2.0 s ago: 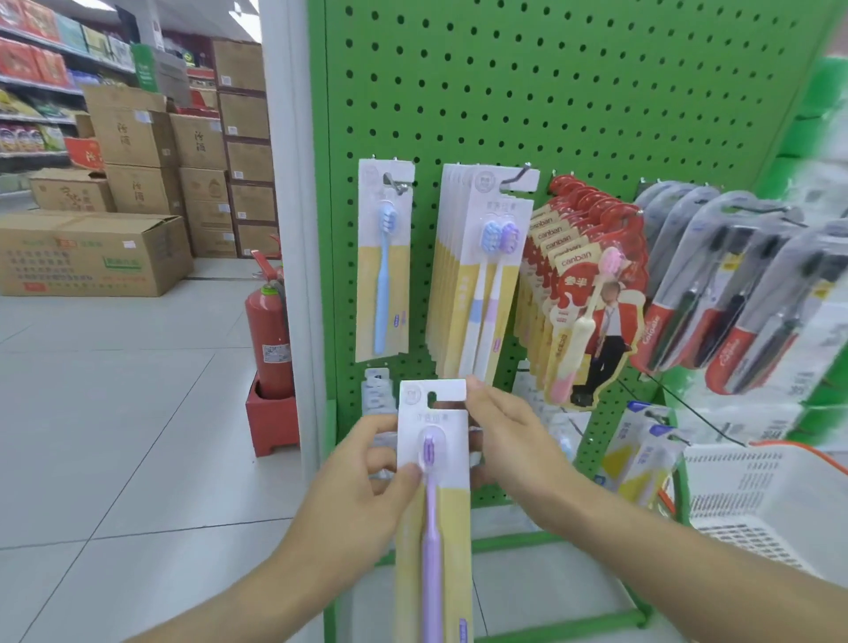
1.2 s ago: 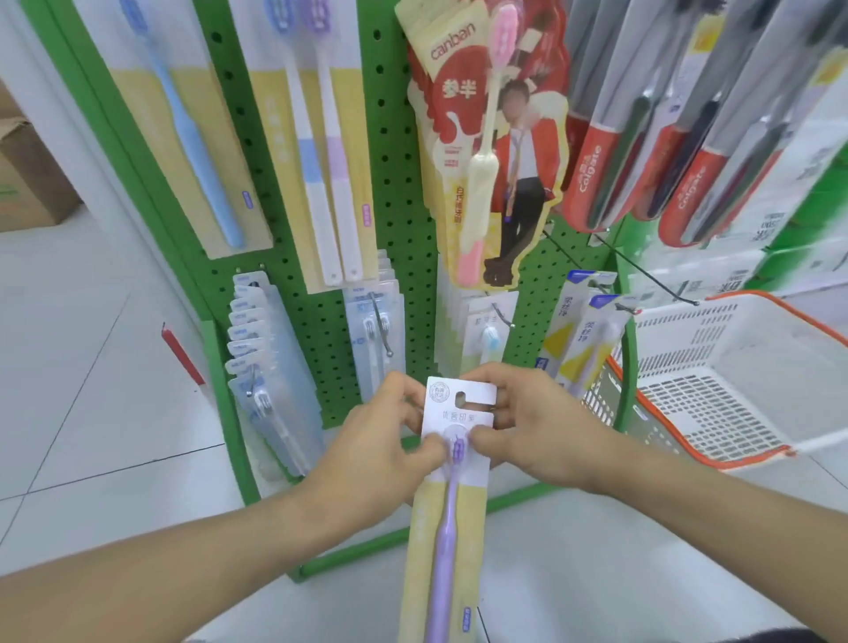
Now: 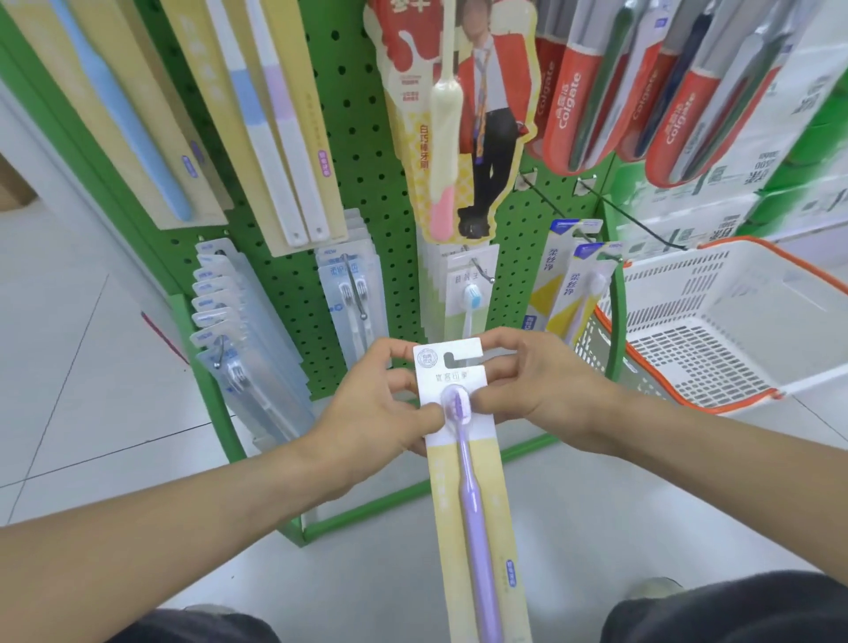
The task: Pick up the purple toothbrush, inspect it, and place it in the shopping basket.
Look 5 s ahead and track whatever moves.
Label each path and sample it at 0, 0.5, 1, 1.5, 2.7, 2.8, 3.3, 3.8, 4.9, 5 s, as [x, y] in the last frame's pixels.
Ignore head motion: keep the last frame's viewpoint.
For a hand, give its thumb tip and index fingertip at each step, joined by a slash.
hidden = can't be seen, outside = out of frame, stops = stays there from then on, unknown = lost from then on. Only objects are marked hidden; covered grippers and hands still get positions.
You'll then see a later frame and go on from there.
purple toothbrush pack: [473, 497] [447, 482] [448, 468] [453, 435] [446, 413] [444, 408] [429, 467] [425, 496] [423, 510] [435, 501]
left hand: [436, 412]/[427, 364] [434, 422]/[455, 405] [431, 457]/[459, 436] [432, 471]/[462, 442] [447, 515]/[459, 474] [442, 533]/[458, 469] [466, 512]/[451, 438] [430, 475]/[444, 466] [412, 420]/[398, 406] [408, 416]/[409, 408]
right hand: [474, 409]/[458, 364] [455, 406]/[455, 397] [453, 426]/[438, 400] [464, 416]/[443, 411] [439, 405]/[432, 416] [439, 399]/[434, 409] [416, 466]/[415, 445] [426, 457]/[430, 418] [424, 383]/[430, 411] [415, 415]/[419, 453]

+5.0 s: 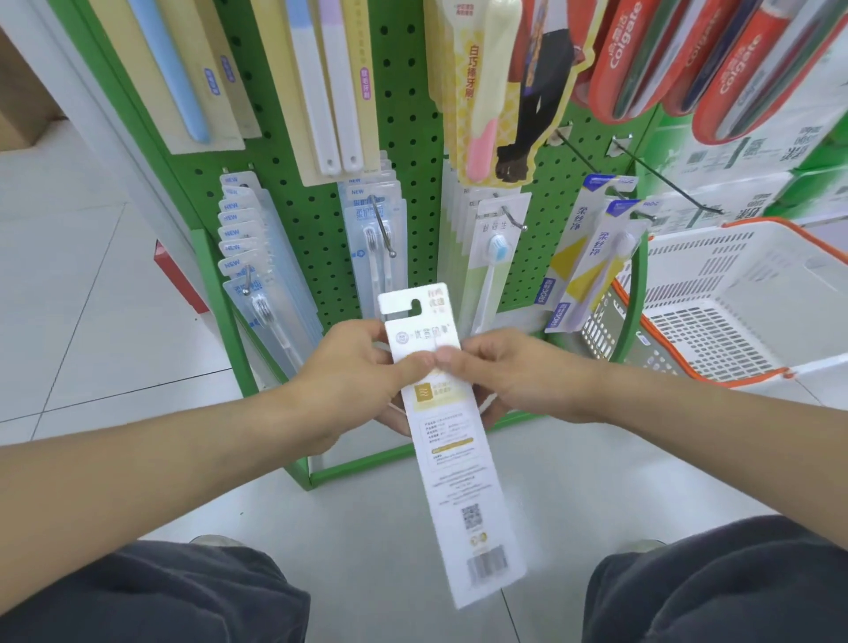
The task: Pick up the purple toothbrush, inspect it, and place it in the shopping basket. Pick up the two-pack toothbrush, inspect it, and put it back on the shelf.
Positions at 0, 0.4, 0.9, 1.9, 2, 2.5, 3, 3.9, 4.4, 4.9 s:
purple toothbrush pack: [450, 441] [446, 401] [473, 427] [798, 341] [774, 340] [714, 341] [714, 341] hidden hidden hidden
two-pack of blue and purple toothbrushes: [314, 16] [314, 16] [314, 16] [314, 16] [314, 16] [314, 16] [314, 16] [314, 16] outside outside
left hand: [430, 358]/[429, 352] [405, 340]/[414, 344] [446, 372]/[452, 398] [691, 366]/[672, 369] [706, 378]/[702, 353] [725, 379]/[697, 380] [720, 385]/[696, 380] [441, 138]/[440, 185] [270, 30]/[260, 13] outside
right hand: [436, 358]/[436, 396] [494, 483]/[472, 460] [482, 483]/[478, 439] [828, 367]/[821, 361] [798, 364]/[780, 354] [700, 360]/[714, 370] [722, 371]/[738, 396] [448, 229]/[440, 225] [309, 92]/outside [292, 102]/outside

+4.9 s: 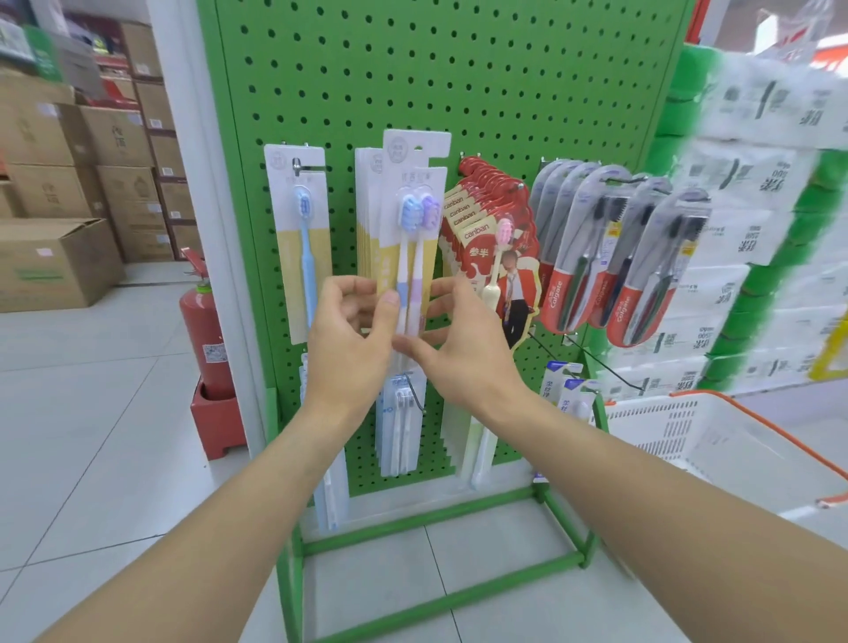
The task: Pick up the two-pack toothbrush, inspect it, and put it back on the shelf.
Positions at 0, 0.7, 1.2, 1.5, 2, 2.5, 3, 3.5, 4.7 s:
two-pack of blue and purple toothbrushes: [409, 259] [475, 536] [467, 576] [470, 604] [479, 589] [472, 575] [462, 569] [465, 542] [441, 514]
left hand: [391, 288]/[380, 286] [451, 476]/[466, 476] [445, 463]/[449, 464] [448, 479]/[452, 485] [447, 513]/[450, 472] [447, 515]/[452, 502] [440, 519]/[446, 495] [454, 528]/[467, 505] [453, 487]/[437, 491]
right hand: [390, 334]/[423, 292] [481, 475]/[456, 446] [472, 487]/[460, 492] [488, 511]/[469, 498] [484, 487]/[468, 481] [489, 496]/[466, 470] [473, 502]/[461, 500] [474, 507]/[461, 476] [452, 556]/[437, 515]

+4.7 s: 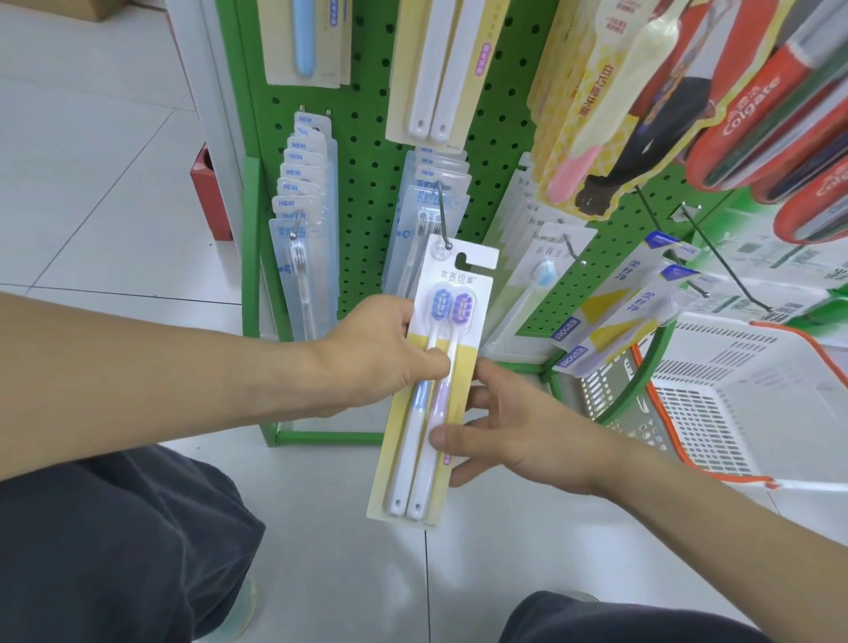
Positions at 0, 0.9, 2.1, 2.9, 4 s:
two-pack of blue and purple toothbrushes: [432, 384] [461, 359] [431, 420] [434, 458] [443, 468]
left hand: [458, 361]/[437, 354] [423, 443]/[473, 407] [464, 395]/[441, 413] [458, 404]/[461, 414] [451, 433]/[477, 405]
right hand: [430, 438]/[427, 382] [465, 425]/[449, 370] [431, 472]/[437, 442] [474, 360]/[503, 339] [464, 381]/[478, 332]

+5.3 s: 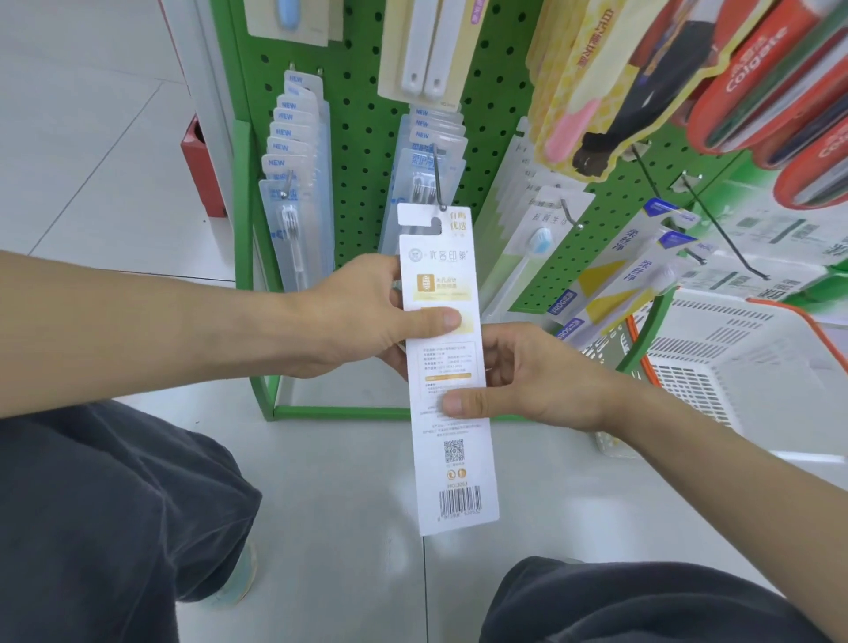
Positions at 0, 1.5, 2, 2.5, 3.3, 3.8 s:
two-pack of blue and purple toothbrushes: [447, 369] [394, 368] [416, 393] [458, 303] outside outside
left hand: [456, 324]/[460, 309] [422, 327]/[404, 357] [405, 395]/[420, 402] [448, 296]/[469, 290] outside outside
right hand: [448, 412]/[431, 376] [405, 461]/[420, 417] [394, 429]/[403, 426] [434, 354]/[432, 328] outside outside

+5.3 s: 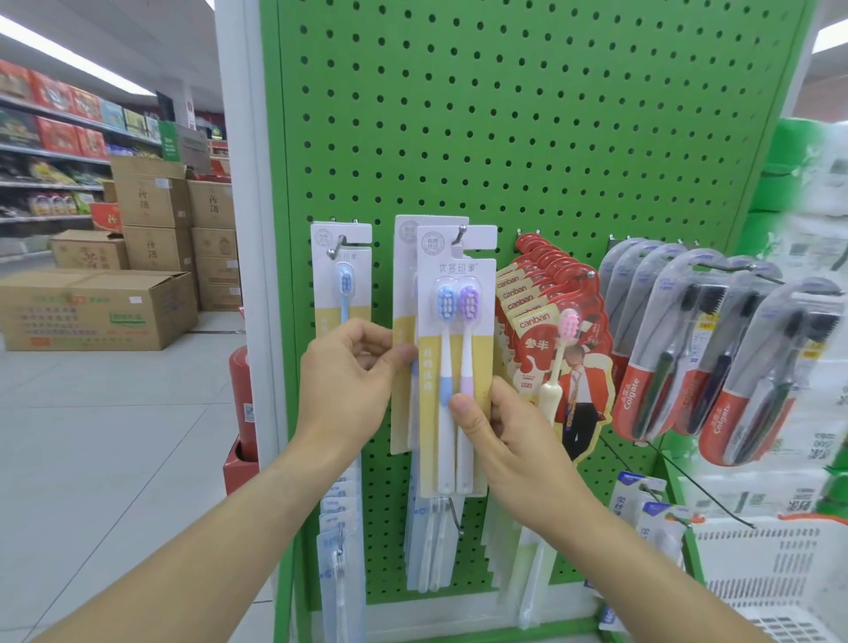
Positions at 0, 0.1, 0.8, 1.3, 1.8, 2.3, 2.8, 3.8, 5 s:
two-pack of blue and purple toothbrushes: [409, 338] [413, 344] [391, 619] outside outside outside outside outside outside
left hand: [413, 345]/[402, 346] [408, 353]/[393, 360] [370, 582]/[394, 537] [484, 624]/[498, 619] outside/[529, 613] [502, 605]/[507, 608] [498, 597]/[491, 588] [483, 636]/[491, 629] outside
right hand: [457, 388]/[452, 410] [466, 386]/[459, 412] [485, 442]/[501, 443] [525, 588]/[520, 568] [576, 629]/[546, 586] [549, 602]/[538, 576] [527, 603]/[515, 593] [530, 633]/[517, 611] [516, 616]/[512, 576]

